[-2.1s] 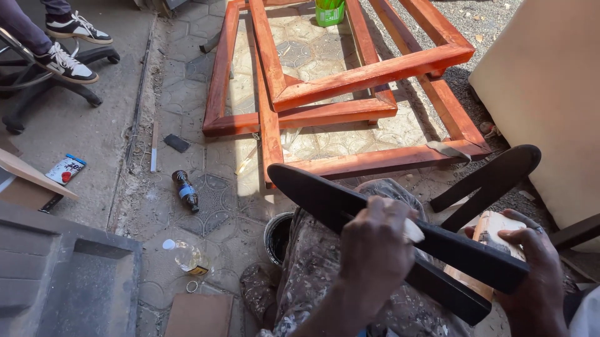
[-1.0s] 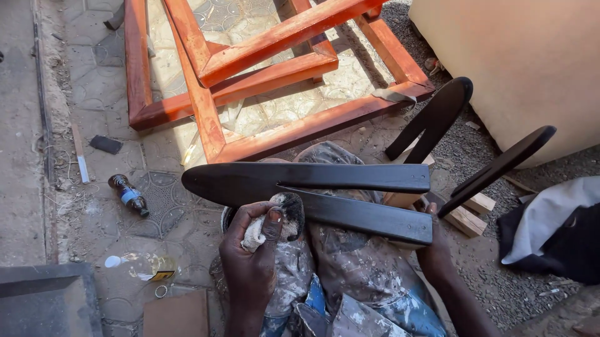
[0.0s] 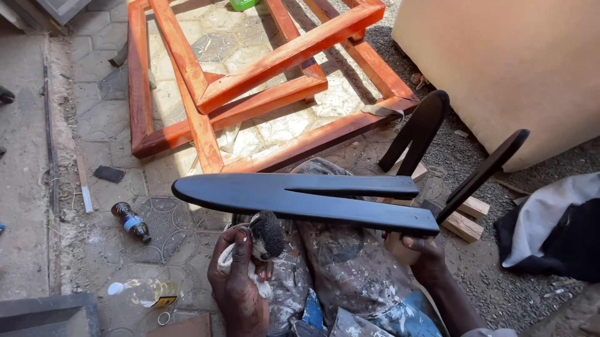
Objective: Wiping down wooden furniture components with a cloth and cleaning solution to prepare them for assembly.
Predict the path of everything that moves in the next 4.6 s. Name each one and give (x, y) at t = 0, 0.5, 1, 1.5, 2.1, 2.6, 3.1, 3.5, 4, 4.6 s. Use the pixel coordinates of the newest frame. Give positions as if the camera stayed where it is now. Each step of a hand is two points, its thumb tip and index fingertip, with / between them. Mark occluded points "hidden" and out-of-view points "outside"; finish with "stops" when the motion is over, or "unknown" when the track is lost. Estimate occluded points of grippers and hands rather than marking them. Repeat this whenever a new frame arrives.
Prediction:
black-stained white cloth pad: (260, 242) (357, 208) (435, 210) (477, 251) (460, 250) (449, 232) (427, 199) (417, 197) (403, 187) (394, 184)
black forked wooden furniture leg: (307, 198) (437, 227) (464, 221) (461, 247) (484, 242) (493, 238) (510, 234) stops
left hand: (241, 235)/(248, 243) (353, 183)/(351, 162) (443, 190)/(442, 161) (486, 231)/(477, 199) (470, 228)/(460, 206) (459, 210)/(442, 198) (425, 177)/(421, 174) (407, 176)/(406, 177) (392, 170)/(395, 174) (381, 168)/(384, 173)
right hand: (405, 241)/(398, 215) (507, 289)/(475, 278) (495, 292)/(461, 285) (490, 271)/(470, 279) (451, 278)/(475, 273) (452, 264)/(478, 284) (419, 192)/(416, 191) (514, 119)/(550, 112) (453, 102)/(484, 87) (415, 146)/(421, 146)

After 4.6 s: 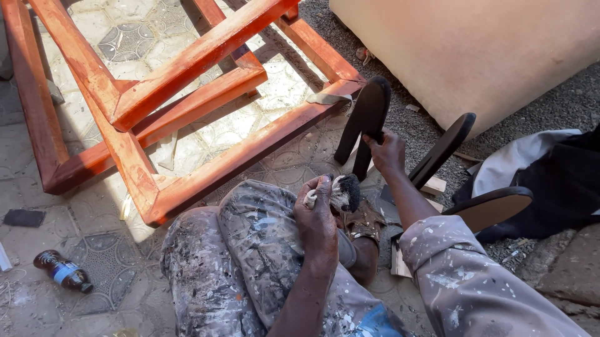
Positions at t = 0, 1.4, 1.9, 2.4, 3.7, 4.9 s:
black-stained white cloth pad: (338, 194) (120, 280) (105, 275) (212, 258) outside (204, 310)
black forked wooden furniture leg: (365, 124) (241, 191) (325, 179) (253, 146) (216, 132) (216, 146)
left hand: (322, 179)/(328, 183) (188, 296)/(140, 269) (136, 280)/(123, 277) (215, 260)/(212, 260) outside (204, 311)/(193, 297)
right hand: (363, 136)/(369, 135) (252, 257)/(251, 226) (237, 293)/(233, 245) (208, 247)/(218, 229) (233, 236)/(216, 267) (220, 253)/(195, 259)

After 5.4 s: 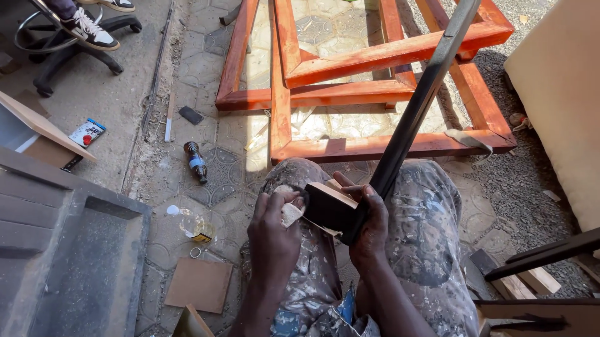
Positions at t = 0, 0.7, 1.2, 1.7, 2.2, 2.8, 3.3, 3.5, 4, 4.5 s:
black-stained white cloth pad: (291, 204) (285, 200) (330, 229) (292, 196) (328, 211) (297, 186) (343, 198) (346, 240) (276, 230) (305, 203)
black forked wooden furniture leg: (417, 112) (416, 106) (417, 97) (417, 100) (414, 101) (417, 95) (412, 99) (419, 94) (431, 136) (429, 145)
left hand: (310, 208)/(307, 200) (296, 221)/(296, 194) (331, 245)/(332, 221) (298, 197)/(289, 180) (328, 217)/(329, 205) (310, 205)/(311, 187) (339, 225)/(355, 194) (325, 260)/(351, 244) (268, 227)/(271, 213) (315, 209)/(312, 213)
right hand: (368, 188)/(344, 190) (367, 188)/(343, 185) (368, 187)/(343, 180) (363, 190)/(343, 176) (363, 186)/(366, 156) (364, 185)/(362, 158) (371, 178)/(361, 161) (383, 172)/(358, 164) (373, 167)/(367, 160) (378, 161)/(378, 161)

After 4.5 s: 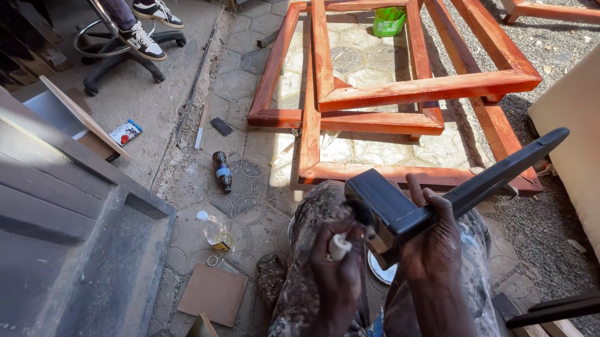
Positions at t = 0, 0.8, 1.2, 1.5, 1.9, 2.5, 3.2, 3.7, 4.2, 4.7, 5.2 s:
black-stained white cloth pad: (351, 227) (382, 249) (357, 241) (353, 233) (357, 244) (390, 247) (393, 266) (377, 248) (367, 238) (429, 251) (432, 271)
black forked wooden furniture leg: (478, 185) (477, 183) (473, 187) (478, 181) (476, 183) (497, 179) (486, 185) (496, 182) (505, 185) (527, 169) (521, 174)
left hand: (361, 234)/(357, 237) (384, 250)/(382, 254) (372, 251)/(365, 248) (364, 238)/(360, 237) (368, 243)/(363, 245) (380, 276)/(405, 242) (400, 283)/(410, 269) (372, 263)/(391, 233) (361, 255)/(380, 234) (430, 265)/(436, 261) (425, 286)/(434, 289)
right hand: (425, 195)/(424, 196) (425, 190)/(425, 194) (421, 187)/(416, 191) (418, 184)/(415, 191) (421, 188)/(417, 190) (423, 198)/(427, 192) (426, 198)/(428, 198) (421, 207)/(429, 195) (434, 219)/(431, 203) (448, 200)/(437, 205) (450, 203)/(439, 200)

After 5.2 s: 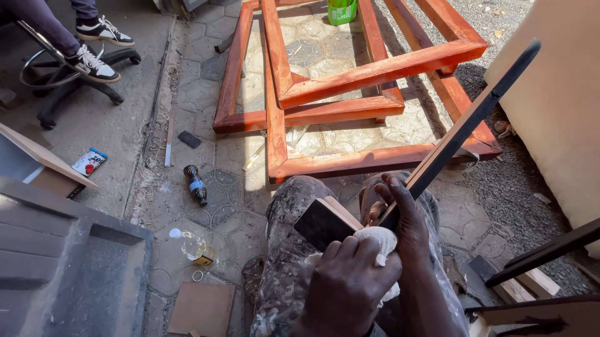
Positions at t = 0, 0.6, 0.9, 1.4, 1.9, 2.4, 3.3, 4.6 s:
black-stained white cloth pad: (377, 251) (329, 279) (283, 232) (317, 222) (274, 191) (235, 189) (383, 233) (407, 223)
black forked wooden furniture leg: (450, 145) (452, 189) (446, 212) (461, 203) (437, 224) (361, 236) (365, 235) (388, 230)
left hand: (372, 266)/(379, 268) (346, 274)/(342, 268) (291, 266)/(288, 216) (332, 249)/(327, 214) (285, 199)/(286, 179) (241, 197)/(244, 177) (366, 223)/(364, 219) (385, 223)/(408, 219)
right hand: (392, 182)/(385, 181) (398, 186)/(396, 193) (392, 196)/(379, 200) (459, 227)/(470, 182) (449, 235)/(467, 219) (373, 256)/(397, 243) (398, 259)/(401, 234) (389, 285)/(465, 234)

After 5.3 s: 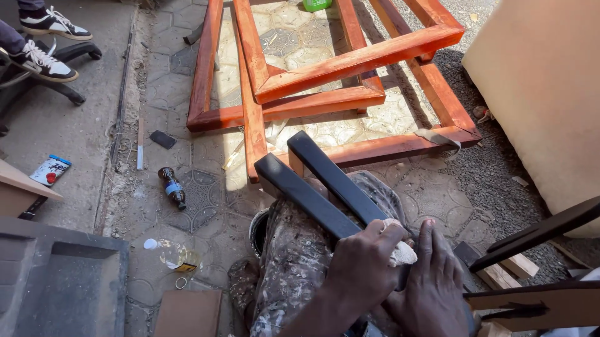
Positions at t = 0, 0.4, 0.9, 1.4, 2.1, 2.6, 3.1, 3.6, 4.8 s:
black-stained white cloth pad: (399, 246) (216, 236) (271, 238) (290, 232) (229, 238) (206, 237) (211, 225) (197, 256) (270, 202)
black forked wooden furniture leg: (373, 232) (368, 233) (368, 233) (366, 209) (381, 210) (372, 165) (367, 6) (278, 228) (282, 237)
left hand: (391, 259)/(399, 235) (216, 229)/(217, 233) (270, 242)/(269, 232) (285, 234)/(287, 238) (229, 231)/(229, 232) (198, 232)/(199, 231) (188, 228)/(198, 200) (193, 271)/(192, 245) (260, 193)/(270, 179)
right hand: (372, 286)/(426, 225) (271, 279)/(275, 238) (255, 265)/(261, 248) (291, 213)/(291, 180) (319, 205)/(318, 163) (338, 171)/(327, 132) (298, 41)/(351, 10) (319, 175)/(339, 176) (380, 204)/(353, 196)

